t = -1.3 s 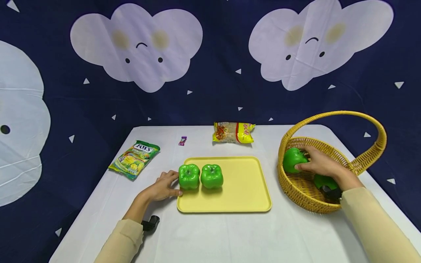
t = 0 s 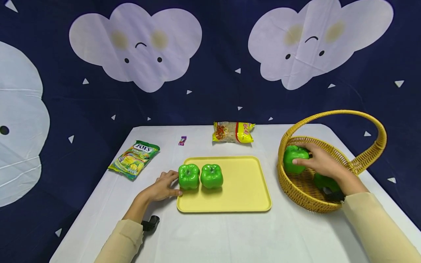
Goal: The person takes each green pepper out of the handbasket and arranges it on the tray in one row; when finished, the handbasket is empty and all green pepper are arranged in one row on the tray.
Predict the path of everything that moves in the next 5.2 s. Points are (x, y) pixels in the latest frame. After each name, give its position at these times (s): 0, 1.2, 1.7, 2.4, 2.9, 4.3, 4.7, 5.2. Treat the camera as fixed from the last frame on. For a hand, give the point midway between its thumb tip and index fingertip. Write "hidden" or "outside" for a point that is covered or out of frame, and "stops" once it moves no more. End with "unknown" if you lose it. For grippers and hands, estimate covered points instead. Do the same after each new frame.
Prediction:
green bell pepper: (295, 159) (292, 160) (274, 167) (250, 174) (240, 174) (235, 175) stops
right hand: (295, 153) (292, 158) (273, 165) (249, 173) (240, 173) (241, 171) (260, 164) (280, 155)

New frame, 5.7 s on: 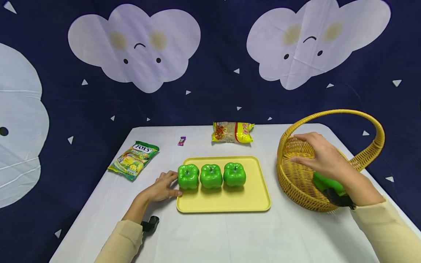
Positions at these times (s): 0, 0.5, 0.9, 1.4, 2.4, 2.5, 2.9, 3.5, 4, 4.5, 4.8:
green bell pepper: (328, 184) (328, 184) (328, 184) (328, 184) (323, 181) (320, 179) (308, 171) (299, 166) stops
right hand: (294, 149) (306, 148) (309, 152) (309, 161) (310, 168) (308, 167) (299, 160) (292, 157) (300, 159) (304, 164) (304, 164)

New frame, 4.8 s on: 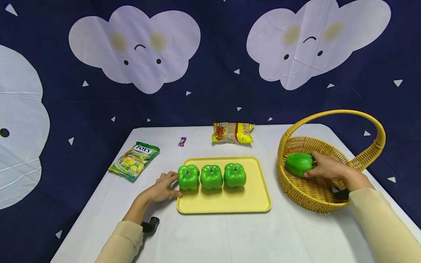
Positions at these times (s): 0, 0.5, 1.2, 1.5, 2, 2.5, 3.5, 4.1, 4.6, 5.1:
green bell pepper: (299, 164) (295, 161) (293, 161) (293, 161) (294, 159) (298, 155) (286, 164) (266, 171) (259, 172) (258, 173)
right hand: (305, 165) (300, 159) (294, 158) (293, 157) (295, 155) (300, 151) (288, 164) (267, 169) (259, 170) (257, 170)

